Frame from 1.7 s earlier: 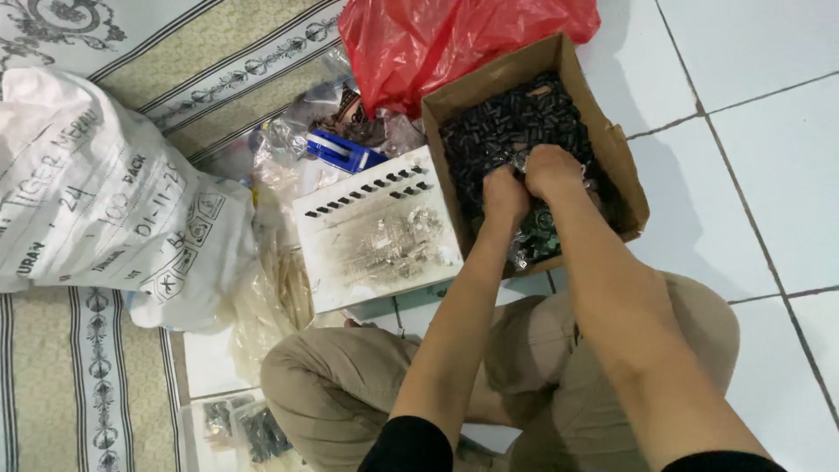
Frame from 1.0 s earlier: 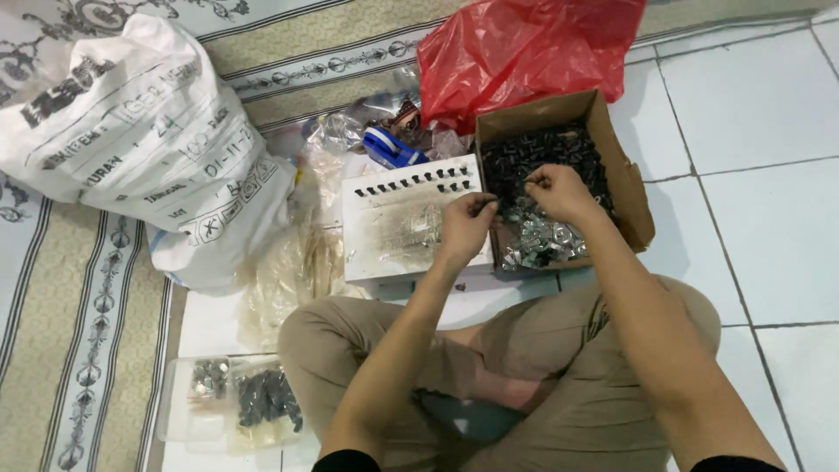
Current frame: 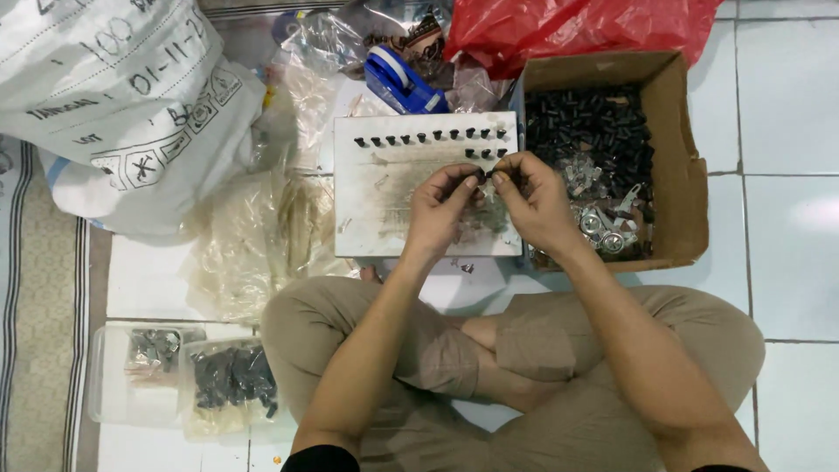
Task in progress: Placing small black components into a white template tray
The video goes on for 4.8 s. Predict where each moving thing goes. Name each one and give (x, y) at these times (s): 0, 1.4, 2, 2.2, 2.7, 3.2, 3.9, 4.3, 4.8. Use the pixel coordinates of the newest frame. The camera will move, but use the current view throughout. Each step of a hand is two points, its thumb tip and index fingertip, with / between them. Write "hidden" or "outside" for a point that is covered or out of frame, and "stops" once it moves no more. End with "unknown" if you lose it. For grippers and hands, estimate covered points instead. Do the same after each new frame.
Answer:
small black component: (484, 176) (480, 170) (451, 149) (453, 152) (455, 157) stops
left hand: (472, 179)/(475, 168) (473, 179)/(476, 166) (456, 189)/(442, 156) (459, 192)/(447, 158) (462, 191)/(447, 160) (463, 184)/(444, 153) (543, 205)/(548, 198) (535, 179)/(530, 173) (522, 161)/(519, 164)
right hand: (497, 176)/(496, 171) (488, 177)/(487, 165) (459, 157)/(457, 150) (460, 158)/(458, 151) (463, 165)/(461, 150) (569, 147)/(580, 129) (599, 192)/(598, 179) (592, 183)/(591, 179) (602, 167)/(600, 179)

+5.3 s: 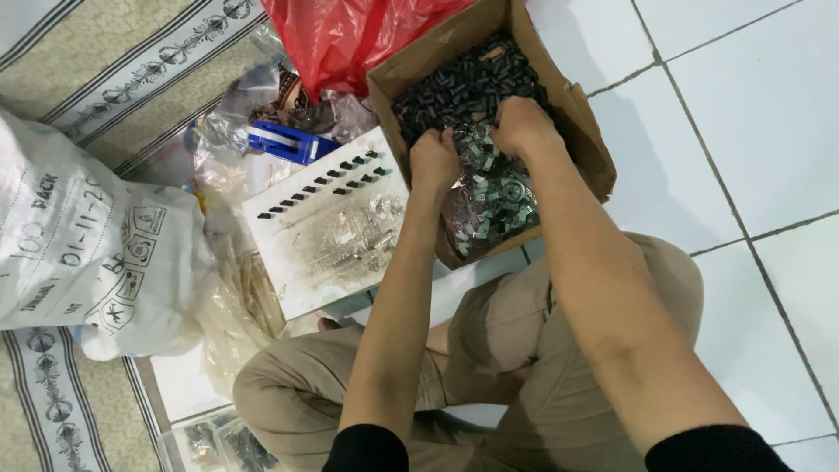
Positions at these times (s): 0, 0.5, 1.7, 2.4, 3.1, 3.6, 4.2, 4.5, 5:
small black component: hidden hidden hidden hidden (347, 194) (361, 187) stops
left hand: (450, 129)/(446, 143) (459, 144)/(458, 146) (470, 152)/(474, 144) (453, 136)/(456, 130) (340, 202)/(338, 181) (354, 195)/(352, 184) (355, 195)/(351, 185) (359, 197)/(356, 188) (359, 193)/(358, 184)
right hand: (500, 124)/(501, 128) (493, 133)/(495, 129) (477, 143)/(476, 138) (482, 108)/(479, 100) (370, 189)/(355, 163) (369, 184)/(361, 159) (373, 185)/(366, 172) (382, 188)/(374, 173) (387, 180)/(380, 160)

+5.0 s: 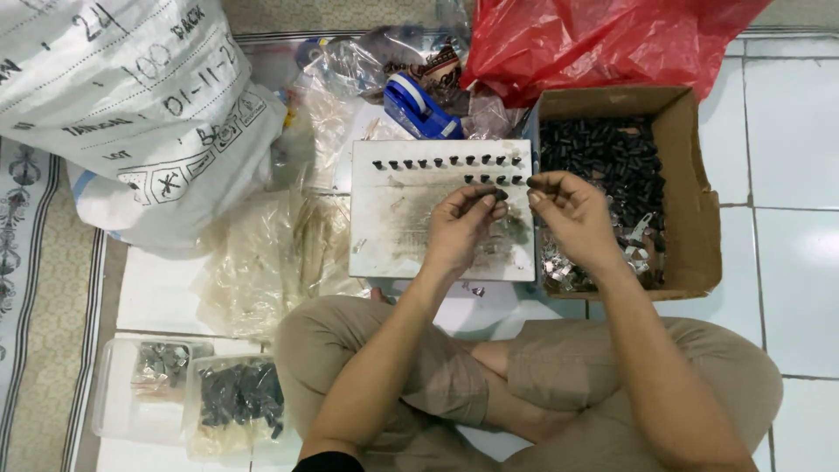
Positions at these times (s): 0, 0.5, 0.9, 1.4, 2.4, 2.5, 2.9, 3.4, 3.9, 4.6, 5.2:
small black component: (499, 195) (509, 200) (511, 198) (516, 199) (498, 217) (497, 219) (464, 179) (457, 178) (455, 177) (471, 180) (471, 180)
left hand: (493, 197)/(493, 188) (503, 203)/(505, 193) (505, 198)/(507, 190) (512, 199)/(513, 190) (498, 223)/(499, 211) (472, 236)/(471, 216) (456, 242)/(436, 196) (461, 226)/(440, 185) (462, 220)/(448, 183) (514, 204)/(518, 188) (607, 142)/(590, 135)
right hand: (532, 199)/(533, 179) (518, 202)/(516, 197) (521, 198)/(519, 196) (524, 200)/(519, 197) (505, 222)/(502, 212) (505, 225)/(502, 216) (469, 182)/(469, 175) (462, 184)/(461, 175) (458, 188)/(458, 173) (642, 236)/(651, 228) (656, 217)/(651, 211)

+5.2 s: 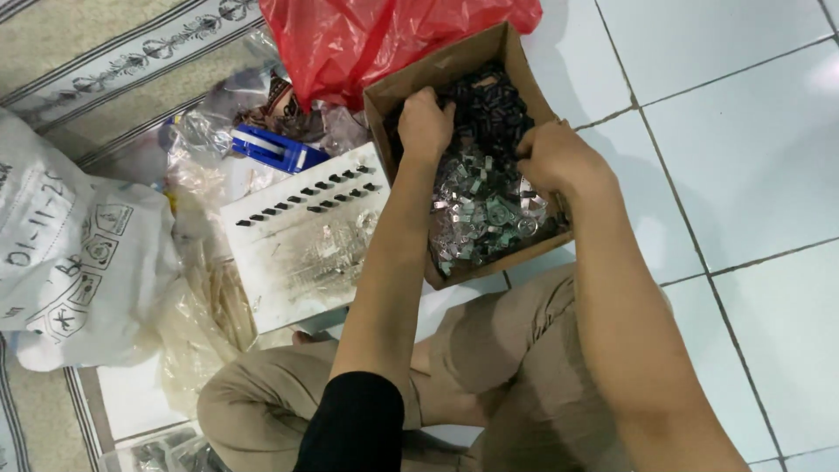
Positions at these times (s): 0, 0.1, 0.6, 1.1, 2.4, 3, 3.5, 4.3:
left hand: (452, 105)/(436, 103) (449, 107)/(436, 105) (447, 114)/(443, 111) (444, 125)/(441, 117) (338, 229)/(341, 216) (340, 231)/(339, 218) (335, 232)/(332, 221) (334, 234)/(331, 222)
right hand: (520, 163)/(520, 156) (508, 152)/(504, 147) (484, 145)/(477, 149) (487, 145)/(484, 144) (378, 208)/(377, 191) (346, 222)/(343, 216) (347, 227)/(340, 225) (351, 227)/(347, 225)

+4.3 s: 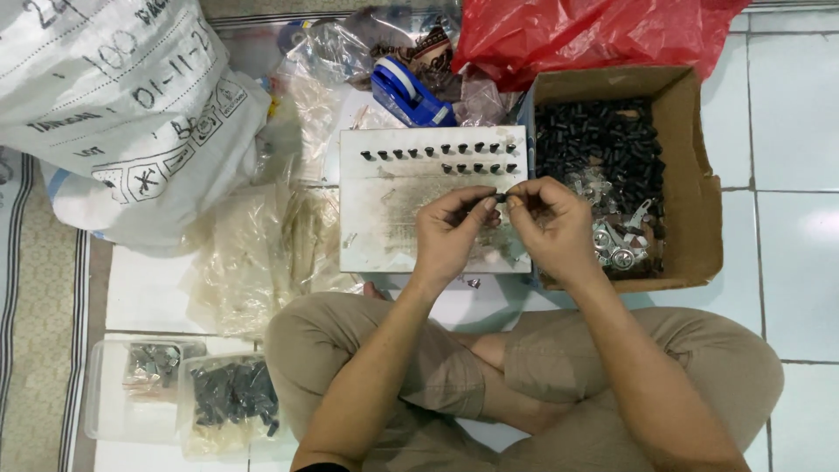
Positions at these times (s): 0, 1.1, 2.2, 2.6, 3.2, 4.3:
small black component: (501, 198) (462, 185) (427, 169) (438, 170) stops
left hand: (491, 200)/(490, 188) (449, 212)/(427, 182) (428, 204)/(418, 172) (462, 194)/(456, 207) (577, 173)/(574, 163) (604, 145)/(598, 148)
right hand: (511, 199)/(509, 196) (470, 182)/(467, 175) (433, 176)/(428, 164) (512, 196)/(513, 180) (599, 204)/(589, 193) (604, 178)/(601, 172)

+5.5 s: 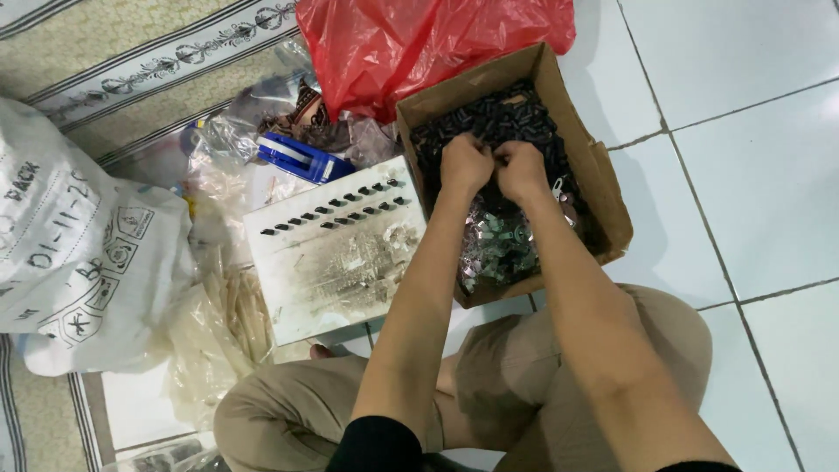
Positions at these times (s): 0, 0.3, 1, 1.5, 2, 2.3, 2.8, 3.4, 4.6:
small black component: hidden hidden hidden (361, 234) (369, 226) (376, 225) (374, 229) (376, 236) (306, 232)
left hand: (482, 146)/(481, 145) (485, 149)/(482, 155) (460, 167)/(460, 158) (353, 241)/(358, 227) (357, 231)/(366, 221) (362, 231)/(369, 222) (369, 233)/(372, 220) (364, 239)/(365, 229) (328, 277)/(304, 244)
right hand: (499, 163)/(494, 152) (499, 158)/(500, 157) (500, 150)/(504, 150) (397, 233)/(395, 226) (394, 223)/(392, 221) (384, 225)/(384, 224) (381, 224)/(381, 226) (389, 235)/(389, 237) (308, 231)/(306, 224)

